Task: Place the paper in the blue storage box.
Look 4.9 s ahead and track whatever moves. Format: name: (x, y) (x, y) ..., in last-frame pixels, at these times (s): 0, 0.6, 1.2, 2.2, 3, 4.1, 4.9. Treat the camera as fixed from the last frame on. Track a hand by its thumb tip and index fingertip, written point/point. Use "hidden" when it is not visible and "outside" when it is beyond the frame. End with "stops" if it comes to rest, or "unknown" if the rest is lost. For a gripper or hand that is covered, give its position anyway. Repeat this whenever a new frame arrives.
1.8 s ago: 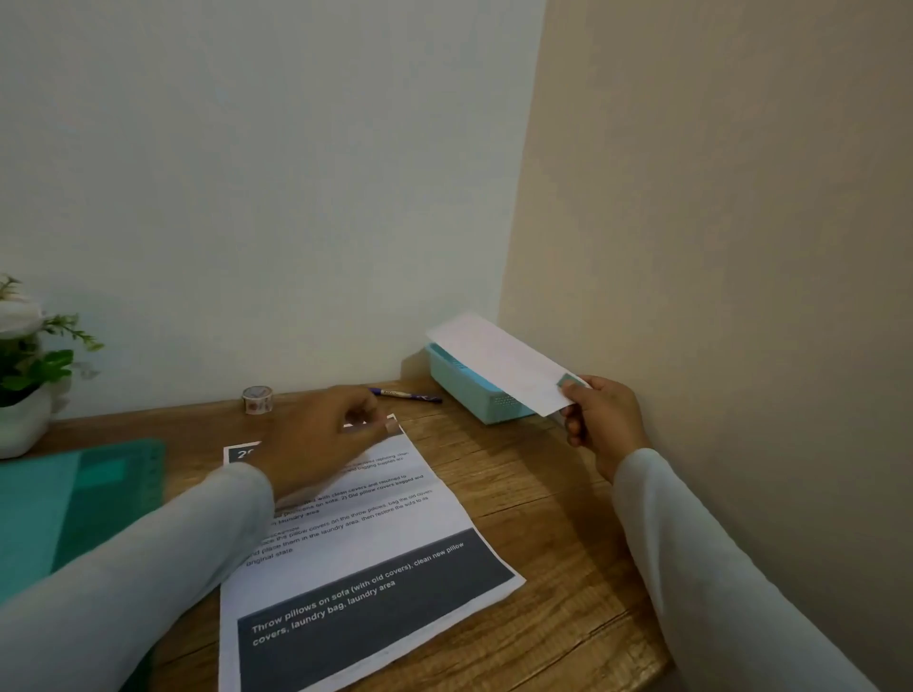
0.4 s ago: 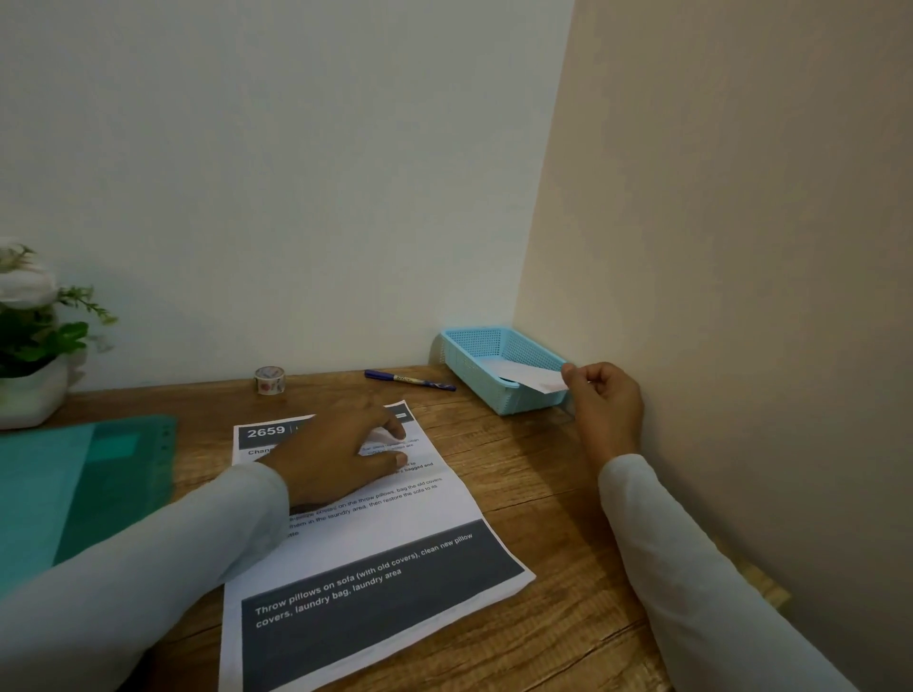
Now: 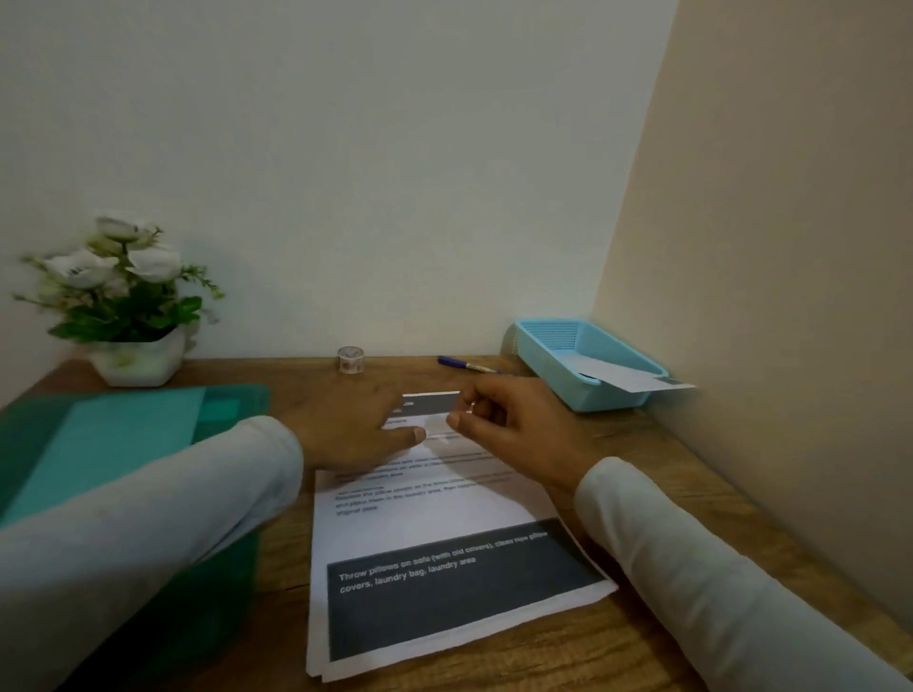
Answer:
printed sheet about pillow covers: (439, 511) (428, 497) (429, 495) (426, 484) (427, 492) (428, 504) (427, 507)
left hand: (427, 430)/(413, 404) (389, 448)/(381, 402) (390, 445)/(372, 366) (337, 372)/(340, 374) (345, 349)/(368, 381) (387, 441)/(350, 397) (392, 447)/(375, 411)
right hand: (450, 414)/(458, 413) (430, 422)/(450, 379) (469, 395)/(467, 362) (469, 390)/(462, 368) (454, 375)/(459, 403) (426, 436)/(449, 394) (424, 444)/(437, 392)

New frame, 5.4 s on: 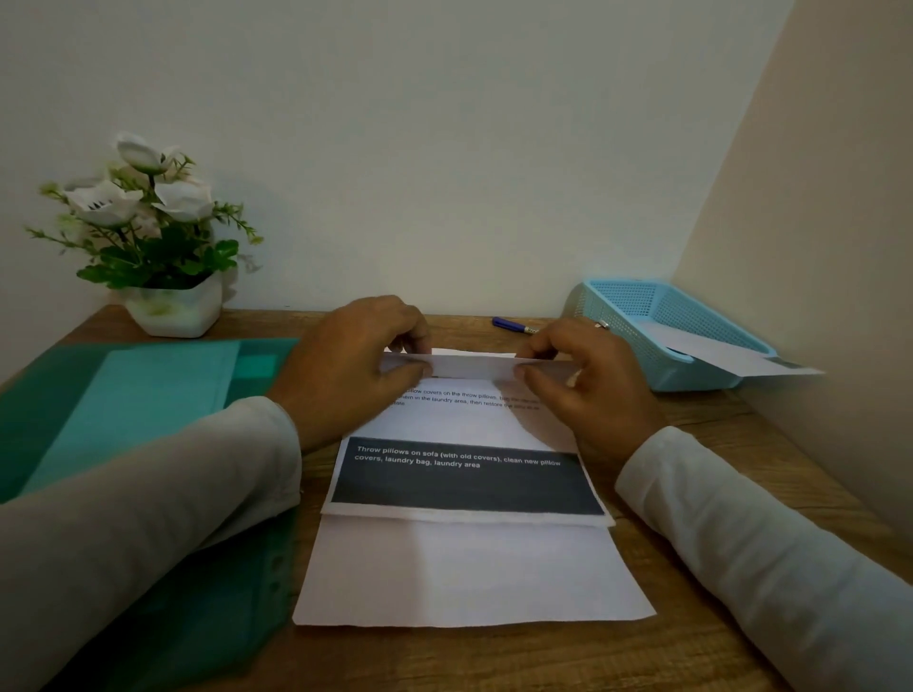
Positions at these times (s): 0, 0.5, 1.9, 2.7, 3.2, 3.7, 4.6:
printed sheet about pillow covers: (468, 428) (457, 440) (455, 439) (471, 382) (451, 406) stops
left hand: (433, 365)/(430, 352) (448, 400)/(454, 367) (436, 423)/(419, 374) (444, 367)/(430, 358) (448, 407)/(456, 363) (424, 404)/(410, 354) (424, 407)/(390, 362)
right hand: (526, 369)/(523, 358) (466, 407)/(462, 379) (465, 432)/(475, 367) (515, 370)/(515, 363) (454, 415)/(454, 370) (458, 418)/(482, 365) (472, 410)/(501, 360)

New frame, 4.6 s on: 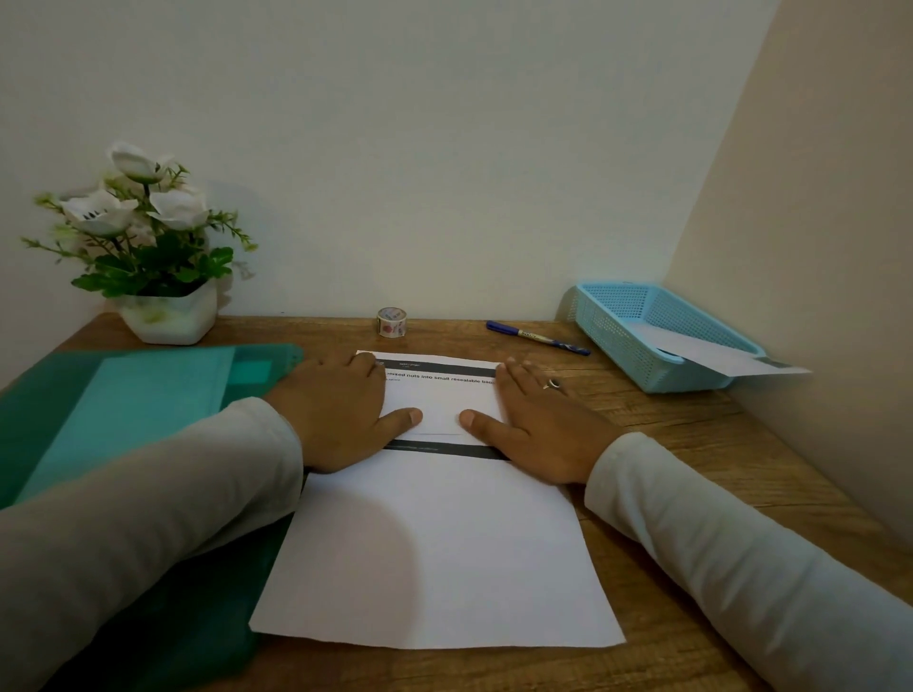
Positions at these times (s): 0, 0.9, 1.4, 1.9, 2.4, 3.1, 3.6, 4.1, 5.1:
printed sheet about pillow covers: (439, 408) (431, 413) (434, 335) (429, 298) (447, 331) (474, 309) (459, 340) (440, 295) (472, 408)
left hand: (418, 411)/(384, 367) (425, 392)/(422, 357) (454, 269)/(461, 271) (410, 227)/(417, 237) (441, 307)/(444, 293) (458, 267)/(460, 210) (482, 291)/(490, 281) (415, 219)/(424, 213) (401, 386)/(411, 380)
right hand: (466, 413)/(495, 364) (450, 402)/(461, 352) (460, 305)/(451, 323) (518, 318)/(506, 343) (522, 291)/(496, 293) (509, 302)/(497, 299) (489, 321)/(482, 324) (529, 327)/(517, 341) (542, 381)/(534, 366)

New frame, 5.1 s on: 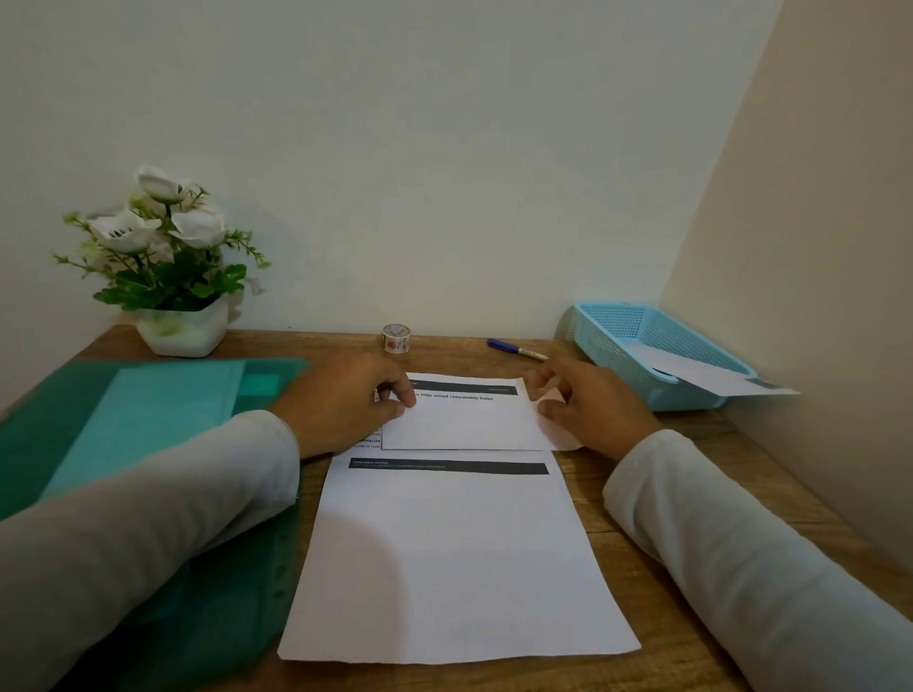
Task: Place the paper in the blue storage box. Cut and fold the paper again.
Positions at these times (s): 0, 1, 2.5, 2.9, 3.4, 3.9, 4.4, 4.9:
printed sheet about pillow covers: (475, 422) (462, 482) stops
white envelope with yellowish adhesive flap: hidden hidden (52, 526) (52, 526) (52, 526) (55, 517) (40, 530) (22, 546)
green translucent plastic folder: (143, 449) (143, 449) (99, 549) (96, 557) (96, 553) (98, 541) (80, 551) (54, 567)
left hand: (406, 400)/(416, 395) (222, 472)/(206, 487) outside/(108, 588) outside/(118, 557) (21, 635)/(91, 566) (31, 584)/(63, 577) (21, 593)/(57, 571) outside/(62, 605)
right hand: (542, 398)/(534, 383) (340, 466)/(342, 455) outside/(122, 646) (87, 675)/(99, 596) (82, 644)/(54, 599) (163, 627)/(106, 580) (104, 629)/(105, 588) (105, 584)/(127, 582)

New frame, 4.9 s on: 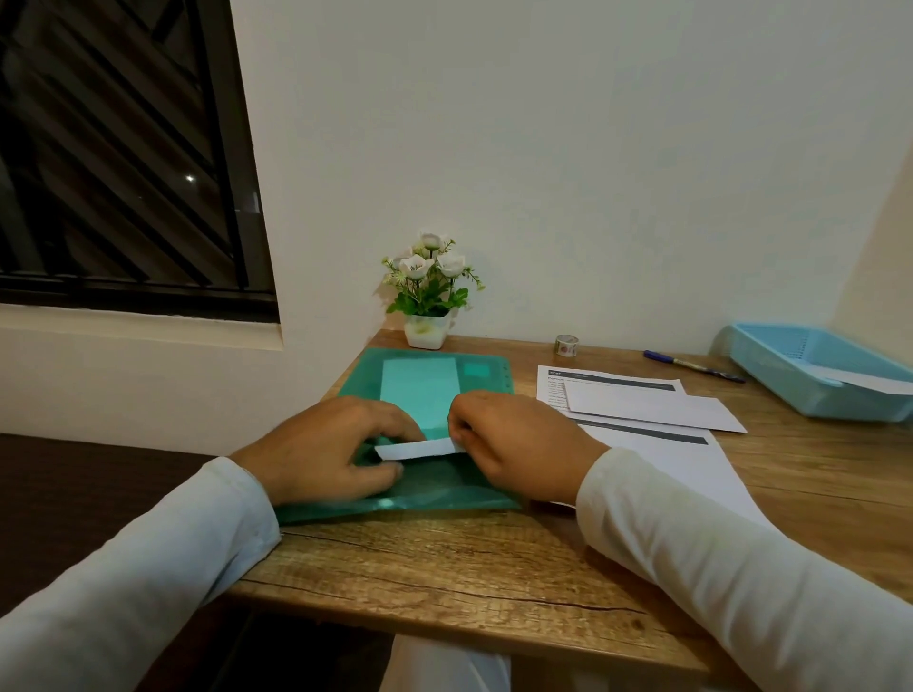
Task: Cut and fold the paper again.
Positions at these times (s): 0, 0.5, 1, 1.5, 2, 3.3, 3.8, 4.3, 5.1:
white envelope with yellowish adhesive flap: (421, 408) (420, 410) (421, 419) (419, 420) (423, 424) (424, 352) (594, 184) (661, 313) (562, 352)
green translucent plastic folder: (417, 431) (417, 431) (416, 432) (417, 433) (417, 430) (407, 484) (425, 401) stops
left hand: (401, 460)/(429, 444) (405, 453)/(433, 446) (410, 443)/(427, 446) (414, 482)/(428, 442) (393, 476)/(428, 437) (415, 471)/(422, 436) (449, 282)/(470, 276) (567, 310)/(583, 299) (537, 366)/(532, 349)
right hand: (453, 434)/(457, 439) (441, 446)/(450, 447) (446, 448)/(434, 447) (444, 450)/(441, 447) (450, 492)/(434, 451) (492, 343)/(478, 352) (655, 187)/(631, 173) (680, 298)/(662, 289) (630, 349)/(627, 343)

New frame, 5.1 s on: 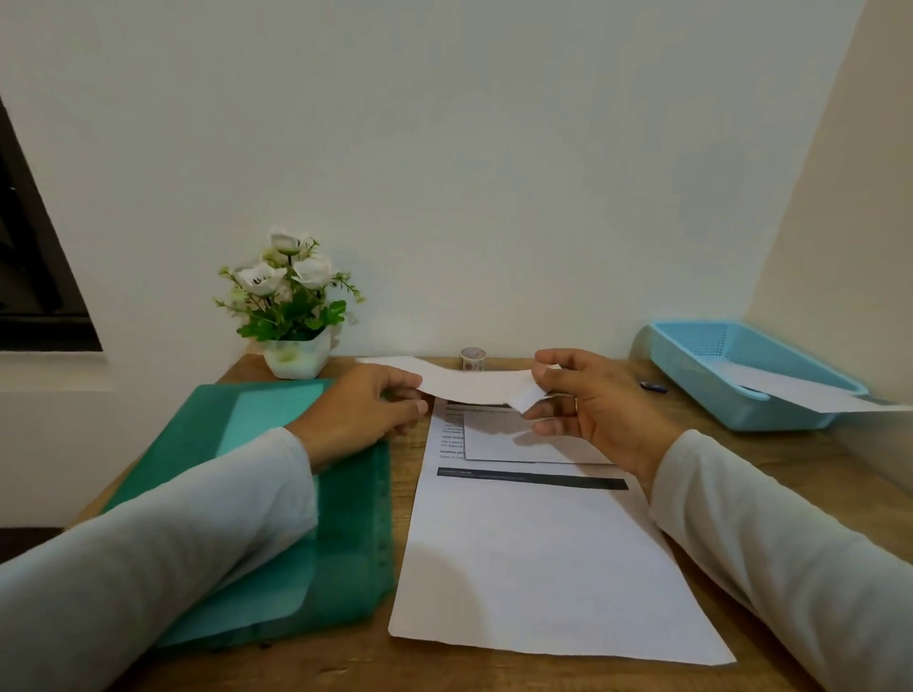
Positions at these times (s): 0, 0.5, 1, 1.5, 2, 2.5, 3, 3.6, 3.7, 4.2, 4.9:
printed sheet about pillow covers: (531, 441) (531, 441) (545, 435) (547, 438) (594, 468) (616, 487) (616, 496) (609, 492) (609, 496) (607, 493) (585, 468)
white envelope with yellowish adhesive flap: (456, 381) (423, 381) (417, 380) (409, 382) (408, 381) (415, 386) (414, 386) (412, 387) (411, 386) (408, 387) (425, 386)
left hand: (424, 402)/(421, 378) (520, 442)/(501, 381) (498, 404)/(483, 427) (490, 414)/(492, 393) (479, 409)/(495, 411) (502, 431)/(505, 407) (506, 437)/(508, 410) (508, 437)/(509, 408) (509, 437)/(509, 408) (508, 434)/(507, 403) (507, 422)/(510, 423)
right hand: (535, 374)/(533, 363) (515, 399)/(511, 375) (523, 454)/(528, 391) (522, 464)/(531, 401) (529, 461)/(538, 401) (540, 459)/(556, 402) (543, 461)/(566, 412) (540, 457)/(541, 401) (539, 458)/(541, 401) (561, 431)/(558, 393) (531, 399)/(537, 413)

